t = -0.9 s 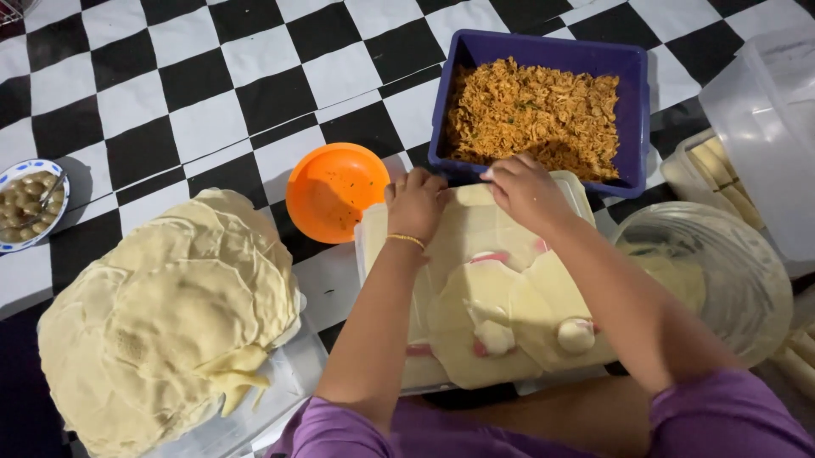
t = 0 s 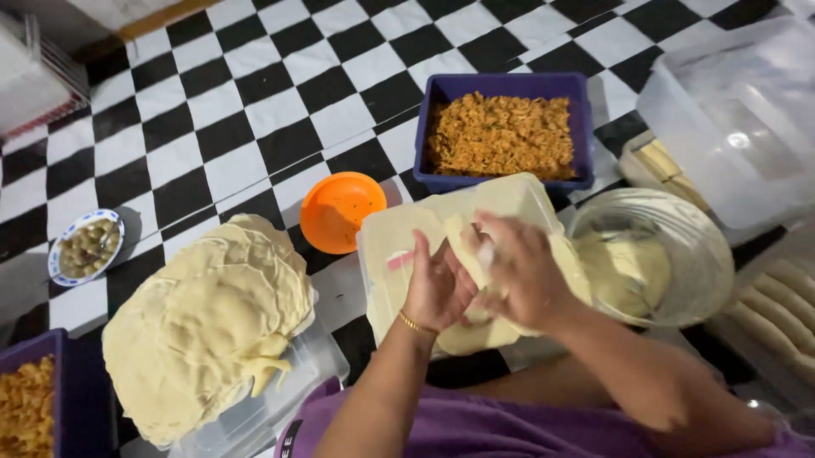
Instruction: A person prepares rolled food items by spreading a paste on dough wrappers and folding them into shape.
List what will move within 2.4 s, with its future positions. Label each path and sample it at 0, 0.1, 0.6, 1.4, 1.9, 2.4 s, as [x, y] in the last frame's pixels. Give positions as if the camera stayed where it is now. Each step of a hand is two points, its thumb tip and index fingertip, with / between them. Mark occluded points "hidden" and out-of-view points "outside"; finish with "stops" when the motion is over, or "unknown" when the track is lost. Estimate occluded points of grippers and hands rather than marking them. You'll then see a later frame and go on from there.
rolled filled dough wrapper: [466, 249] [473, 267] [570, 312] [805, 267] [790, 271] [790, 271]
round dough wrapper with filling and white paste: [568, 275] [568, 275] [568, 275] [568, 275] [568, 275] [516, 279]
left hand: [415, 235]/[470, 227] [415, 257]/[473, 238] [488, 323]/[533, 286] [328, 311]/[334, 299] [458, 330]/[458, 326] [513, 330]/[501, 322]
right hand: [461, 295]/[472, 236] [466, 334]/[473, 256] [551, 334]/[548, 281] [791, 283]/[795, 260] [766, 248]/[789, 233] [557, 330]/[561, 314]

